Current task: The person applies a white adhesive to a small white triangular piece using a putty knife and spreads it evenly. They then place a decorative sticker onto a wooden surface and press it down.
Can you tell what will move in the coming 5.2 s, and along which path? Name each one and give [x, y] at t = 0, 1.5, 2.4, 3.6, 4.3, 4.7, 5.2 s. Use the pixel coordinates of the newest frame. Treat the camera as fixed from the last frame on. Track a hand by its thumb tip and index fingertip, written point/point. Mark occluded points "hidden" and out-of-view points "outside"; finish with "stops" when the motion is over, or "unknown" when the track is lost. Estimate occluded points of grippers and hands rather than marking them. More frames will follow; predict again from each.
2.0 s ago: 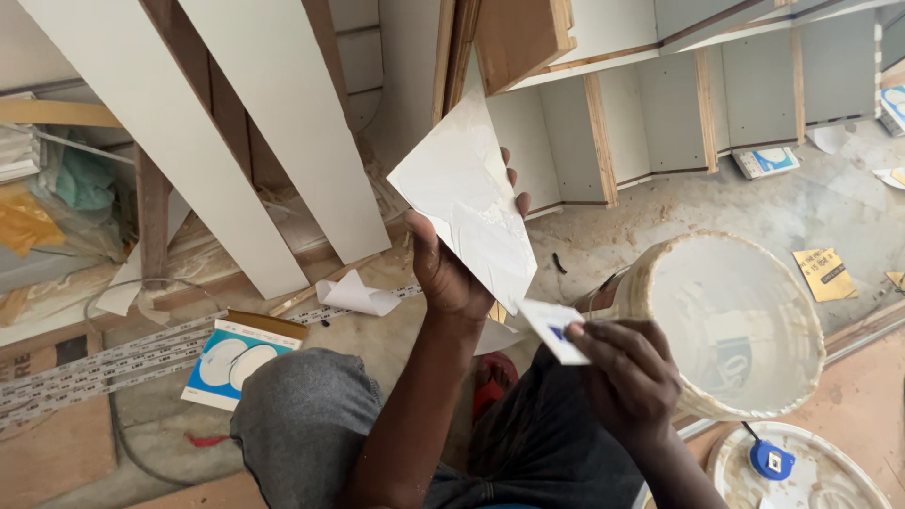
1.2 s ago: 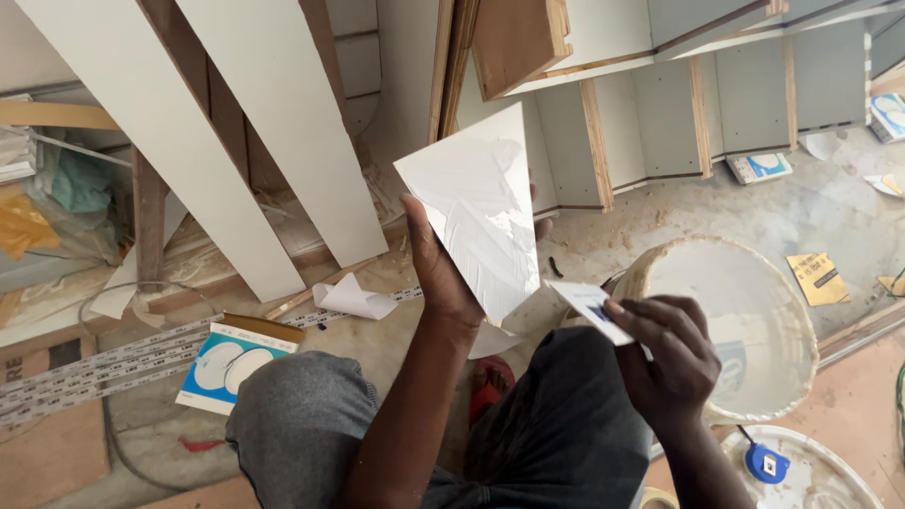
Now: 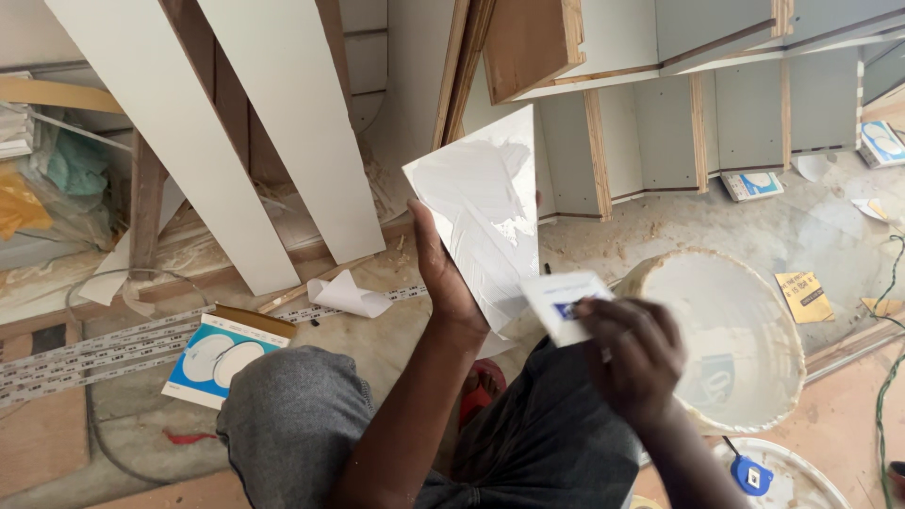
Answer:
four-sided laminate piece, white and gold: [484, 209] [509, 253] [523, 264] [530, 266] [534, 299] [545, 292] [549, 284]
white spreader card with blue logo: [570, 307] [632, 237] [683, 224] [678, 230] [659, 236] [722, 231] [741, 229]
left hand: [409, 205]/[479, 164] [453, 197]/[526, 190] [459, 210]/[535, 210] [477, 213]/[552, 220] [490, 234]/[562, 247] [496, 233]/[570, 251] [497, 228]/[574, 241]
right hand: [584, 319]/[586, 313] [635, 252]/[650, 256] [693, 236]/[695, 236] [684, 253]/[685, 251] [686, 245]/[679, 254] [728, 252]/[736, 255] [746, 252]/[736, 252]

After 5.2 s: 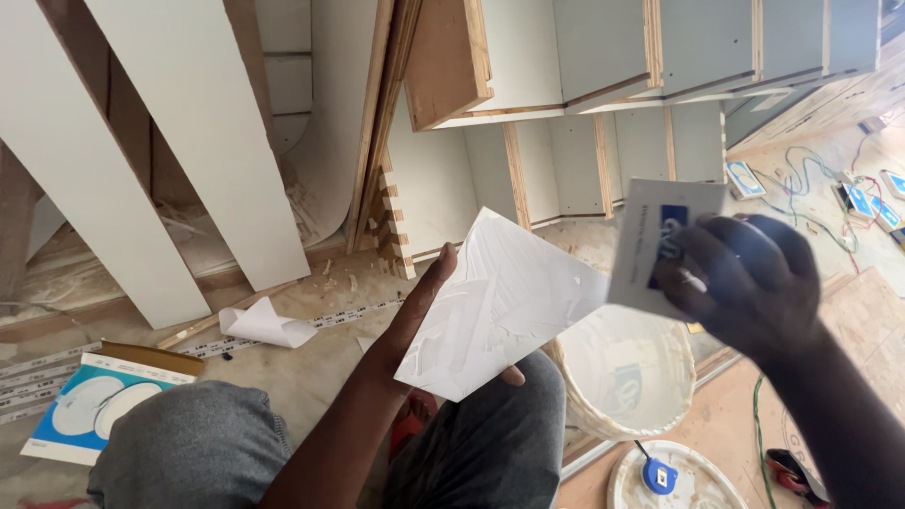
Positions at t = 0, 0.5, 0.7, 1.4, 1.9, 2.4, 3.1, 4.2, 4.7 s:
four-sided laminate piece, white and gold: [493, 300] [493, 284] [493, 275] [527, 253] [524, 259] [509, 268] [500, 265] [480, 311] [465, 304]
white spreader card with blue logo: [665, 249] [615, 263] [626, 297] [496, 269] [487, 278] [483, 312] [476, 341] [591, 348] [546, 354]
left hand: [443, 245]/[518, 258] [437, 240]/[515, 244] [423, 241]/[512, 244] [465, 276]/[525, 267] [468, 279]/[536, 258] [453, 267]/[527, 254] [481, 270]/[529, 256] [415, 244]/[475, 227] [398, 240]/[473, 231]
right hand: [669, 270]/[660, 270] [633, 294]/[623, 279] [638, 317]/[623, 306] [506, 296]/[517, 284] [499, 308]/[508, 289] [504, 332]/[510, 321] [486, 376]/[484, 347] [616, 356]/[604, 345] [566, 363]/[546, 350]

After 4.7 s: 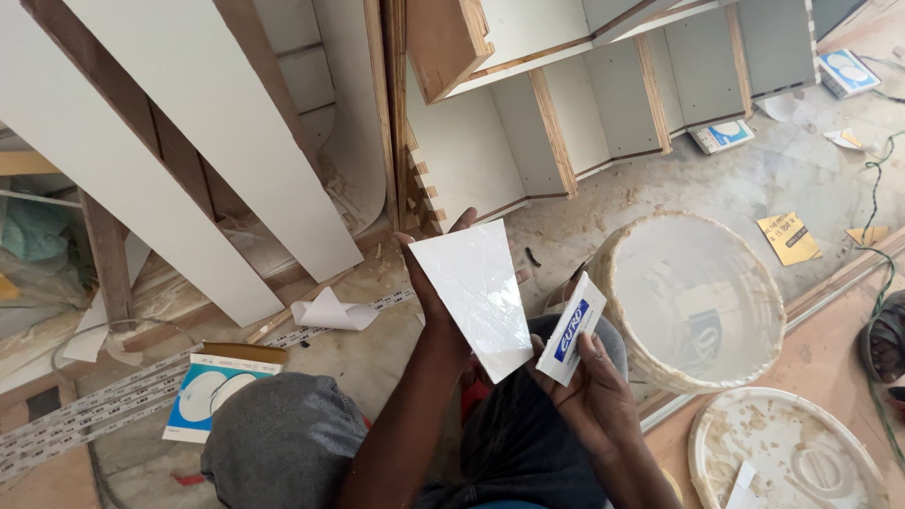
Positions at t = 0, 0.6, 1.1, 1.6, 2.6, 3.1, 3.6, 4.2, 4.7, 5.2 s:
four-sided laminate piece, white and gold: [477, 293] [473, 289] [473, 289] [452, 283] [456, 281] [457, 281] [449, 270] [439, 263] [445, 271] [461, 291]
white spreader card with blue logo: [571, 329] [559, 333] [548, 309] [559, 311] [514, 278] [498, 299] [487, 329] [500, 408] [548, 326] [539, 223]
left hand: [395, 242]/[474, 216] [391, 234]/[468, 213] [390, 228]/[472, 208] [360, 227]/[448, 202] [367, 229]/[452, 202] [365, 234]/[450, 200] [357, 234]/[434, 192] [345, 237]/[420, 188] [352, 236]/[435, 198] [378, 228]/[461, 208]
right hand: [593, 336]/[571, 326] [581, 340]/[557, 329] [564, 321]/[576, 323] [577, 328]/[582, 328] [537, 307]/[540, 307] [520, 328]/[524, 329] [514, 349]/[516, 348] [522, 419]/[526, 407] [575, 342]/[583, 345] [559, 239]/[567, 237]

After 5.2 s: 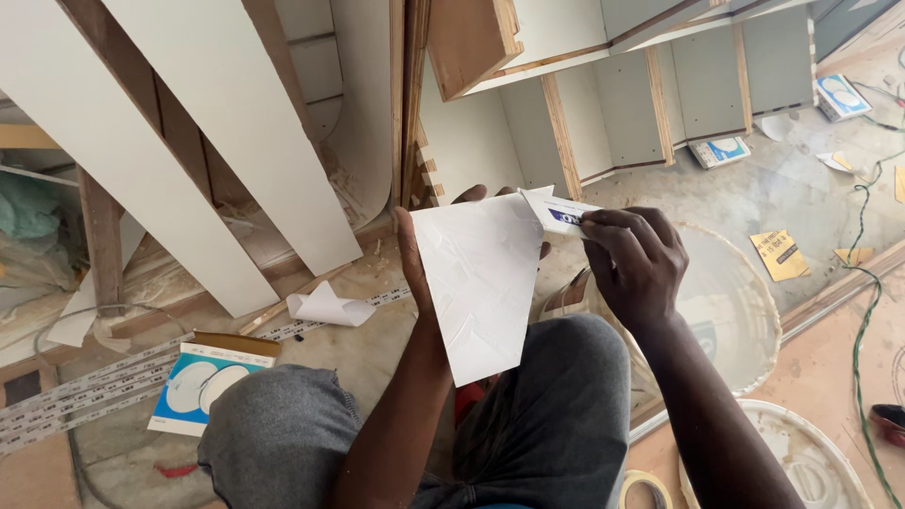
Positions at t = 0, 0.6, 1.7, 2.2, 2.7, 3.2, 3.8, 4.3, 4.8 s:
four-sided laminate piece, white and gold: [481, 279] [502, 292] [499, 300] [498, 298] [502, 299] [500, 299] [491, 287] stops
white spreader card with blue logo: [563, 215] [536, 321] [614, 258] [610, 259] [595, 267] [554, 299] [584, 273] [585, 242] [581, 305]
left hand: [401, 210]/[485, 195] [429, 216]/[496, 217] [431, 221]/[492, 227] [428, 219]/[491, 224] [431, 219]/[491, 224] [431, 218]/[491, 225] [419, 228]/[474, 220] [416, 228]/[473, 217] [426, 227]/[476, 221]
right hand: [582, 232]/[591, 231] [551, 348]/[554, 337] [628, 275]/[635, 276] [624, 276]/[631, 277] [611, 287]/[612, 282] [585, 313]/[591, 306] [602, 286]/[583, 275] [592, 252]/[583, 242] [589, 313]/[571, 301]

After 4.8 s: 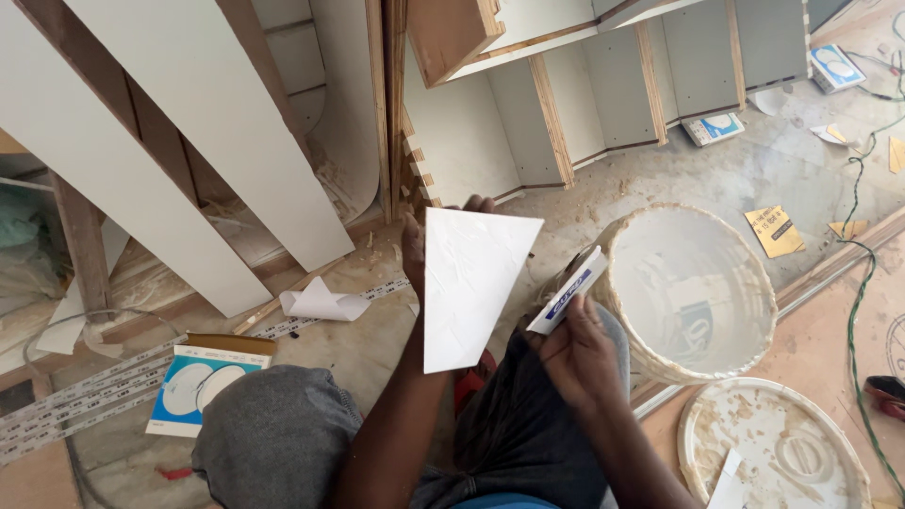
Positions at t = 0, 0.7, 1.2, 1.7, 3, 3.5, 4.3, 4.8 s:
four-sided laminate piece, white and gold: [472, 281] [478, 287] [462, 295] [454, 230] [421, 221] [426, 223] [435, 243] [442, 234]
white spreader card with blue logo: [568, 291] [596, 244] [561, 240] [580, 200] [496, 239] [468, 297] [491, 250] [486, 196]
left hand: [408, 222]/[457, 213] [424, 239]/[487, 235] [409, 241]/[476, 239] [365, 219]/[451, 177] [347, 264]/[405, 172] [354, 270]/[421, 182] [355, 272]/[427, 199] [368, 271]/[428, 204]
right hand: [577, 299]/[559, 288] [609, 259]/[582, 240] [573, 251]/[553, 242] [590, 218]/[584, 210] [515, 264]/[523, 258] [452, 295]/[453, 284] [474, 242]/[479, 244] [491, 220]/[499, 214]

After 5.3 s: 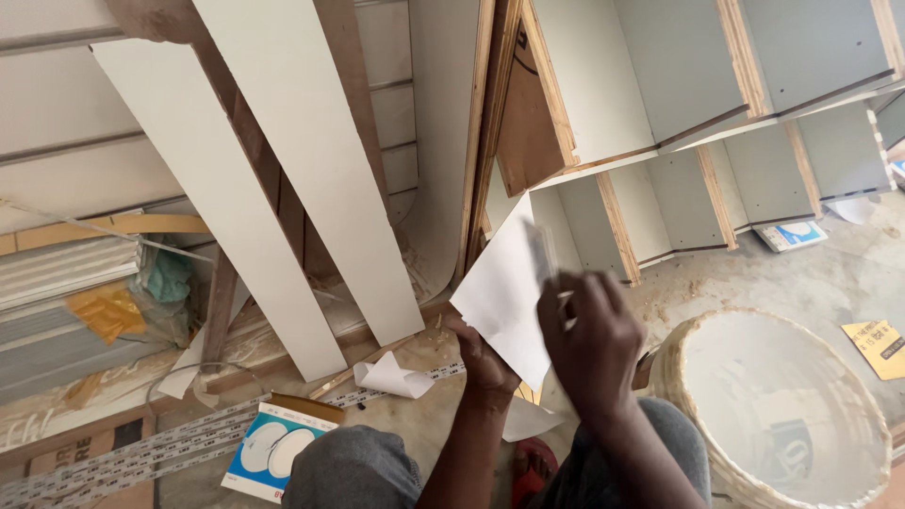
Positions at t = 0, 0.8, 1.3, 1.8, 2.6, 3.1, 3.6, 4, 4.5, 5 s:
four-sided laminate piece, white and gold: [509, 290] [495, 307] [487, 317] [478, 302] [494, 206] [480, 162] [478, 154] [479, 146] [477, 142] [483, 138]
white spreader card with blue logo: [546, 263] outside outside hidden hidden hidden hidden hidden hidden hidden
right hand: [546, 288]/[556, 287] outside outside [854, 437]/[861, 429] [581, 277]/[583, 262] [510, 206]/[522, 166] [503, 206]/[513, 169] [501, 202]/[499, 164] [507, 200]/[504, 166] [512, 198]/[512, 167]

